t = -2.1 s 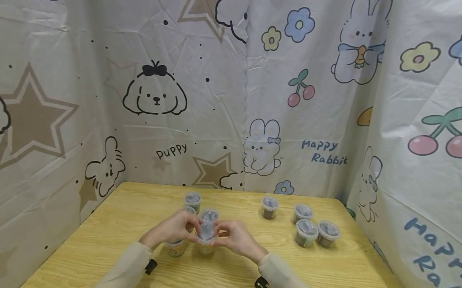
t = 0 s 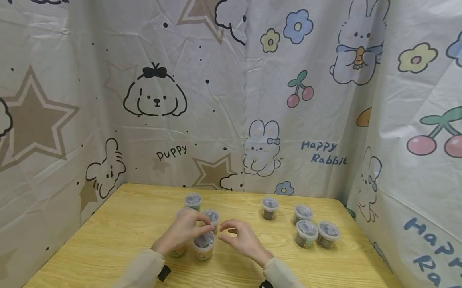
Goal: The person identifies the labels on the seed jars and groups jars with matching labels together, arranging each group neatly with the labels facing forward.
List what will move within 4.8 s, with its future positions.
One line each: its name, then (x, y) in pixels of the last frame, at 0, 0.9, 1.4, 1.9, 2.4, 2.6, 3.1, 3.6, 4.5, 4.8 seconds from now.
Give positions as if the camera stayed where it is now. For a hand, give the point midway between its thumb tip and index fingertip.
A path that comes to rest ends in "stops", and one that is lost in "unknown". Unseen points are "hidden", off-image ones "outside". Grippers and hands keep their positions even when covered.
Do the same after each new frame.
seed jar with teal label: (306, 234) (306, 234) (306, 234) (306, 234) (305, 234) (302, 234) (293, 233) (276, 228) (256, 218) (256, 214)
left hand: (214, 226) (257, 223) (277, 227) (292, 231) (296, 233) (293, 232) (285, 230) (271, 221) (256, 211) (253, 208)
right hand: (219, 230) (264, 214) (295, 217) (305, 224) (302, 228) (297, 230) (287, 229) (277, 225) (263, 216) (265, 212)

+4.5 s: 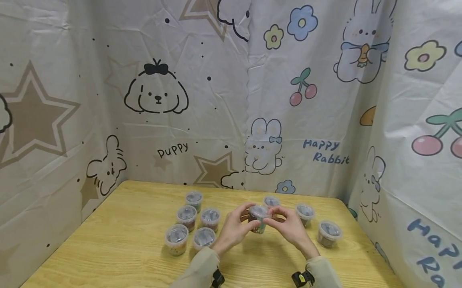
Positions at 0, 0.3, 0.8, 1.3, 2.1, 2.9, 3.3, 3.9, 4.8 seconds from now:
seed jar with teal label: (258, 218) (258, 214) (260, 208) (260, 208) (259, 209) (257, 210) (256, 210) (256, 210) (242, 200)
left hand: (257, 210) (254, 207) (257, 211) (255, 211) (256, 212) (256, 213) (255, 213) (255, 211) (240, 192)
right hand: (265, 215) (266, 211) (269, 206) (269, 207) (268, 207) (265, 209) (264, 207) (264, 205) (247, 195)

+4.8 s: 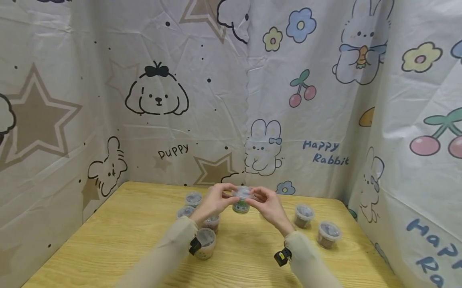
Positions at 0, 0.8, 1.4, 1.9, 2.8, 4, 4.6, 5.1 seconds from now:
seed jar with teal label: (242, 200) (224, 198) (217, 195) (216, 199) (215, 203) stops
left hand: (240, 193) (221, 193) (212, 191) (204, 197) (204, 204) (226, 199) (247, 209) (257, 205)
right hand: (247, 196) (228, 195) (221, 194) (219, 199) (219, 205) (241, 201) (262, 204) (275, 205)

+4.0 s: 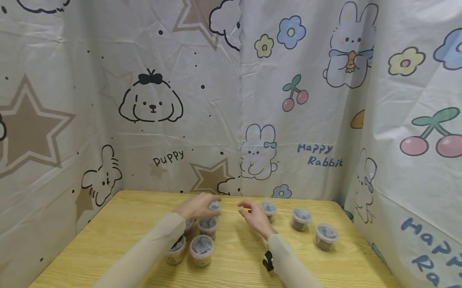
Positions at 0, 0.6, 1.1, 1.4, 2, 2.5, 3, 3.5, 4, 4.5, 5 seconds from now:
seed jar with yellow label: (269, 211) (269, 211) (269, 211) (269, 211) (267, 211) (267, 212) (265, 213) (259, 216) (257, 216) (257, 215) (256, 210)
left hand: (222, 204) (243, 213) (254, 208) (258, 209) (263, 213) (262, 215) (262, 213) (257, 210) (255, 209) stops
right hand: (238, 205) (258, 208) (272, 208) (272, 207) (268, 209) (268, 212) (267, 214) (262, 214) (260, 213) (260, 211) (264, 207)

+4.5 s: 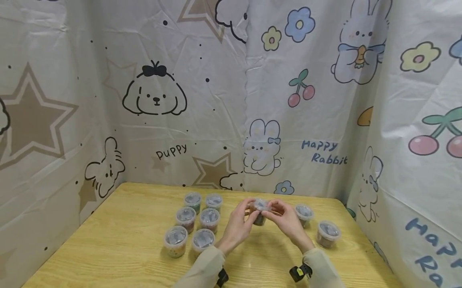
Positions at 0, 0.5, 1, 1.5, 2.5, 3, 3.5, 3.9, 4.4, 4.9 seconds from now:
seed jar with yellow label: (260, 212) (259, 206) (258, 204) (260, 205) (257, 205) (257, 205) (258, 208) (257, 208) (256, 208) (249, 217)
right hand: (263, 208) (267, 203) (267, 200) (268, 203) (264, 205) (266, 205) (266, 205) (266, 205) (263, 206) (255, 214)

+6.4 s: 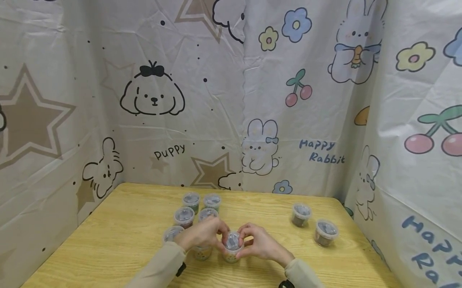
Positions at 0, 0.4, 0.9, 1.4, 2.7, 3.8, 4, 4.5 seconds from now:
left hand: (225, 246) (224, 246) (224, 246) (224, 245) (262, 224) (307, 233) (313, 236) (322, 242)
right hand: (238, 247) (237, 247) (237, 247) (237, 247) (273, 217) (322, 218) (327, 220) (325, 223)

